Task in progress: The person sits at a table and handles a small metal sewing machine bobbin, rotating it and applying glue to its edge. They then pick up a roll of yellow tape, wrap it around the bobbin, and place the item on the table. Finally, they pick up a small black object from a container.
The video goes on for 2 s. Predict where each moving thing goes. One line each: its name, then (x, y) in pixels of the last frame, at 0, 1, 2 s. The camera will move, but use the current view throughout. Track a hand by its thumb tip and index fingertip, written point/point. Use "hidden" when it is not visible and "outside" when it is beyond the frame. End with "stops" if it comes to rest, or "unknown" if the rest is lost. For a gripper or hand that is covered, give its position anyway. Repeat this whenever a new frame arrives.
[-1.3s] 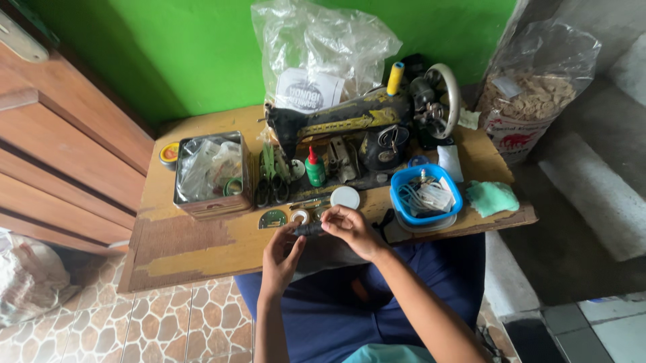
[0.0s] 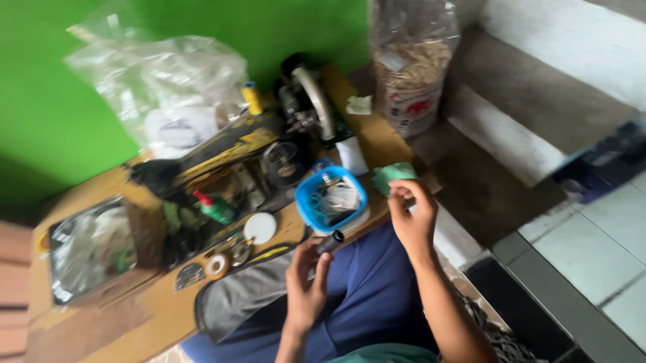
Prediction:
small black cylindrical part: (330, 242) (284, 259) (243, 271)
light green cloth: (394, 177) (320, 295) (324, 301)
left hand: (327, 255)/(324, 244) (284, 271)/(281, 259) (245, 283)/(241, 272)
right hand: (391, 194)/(393, 186) (336, 279)/(335, 275) (315, 292)/(312, 280)

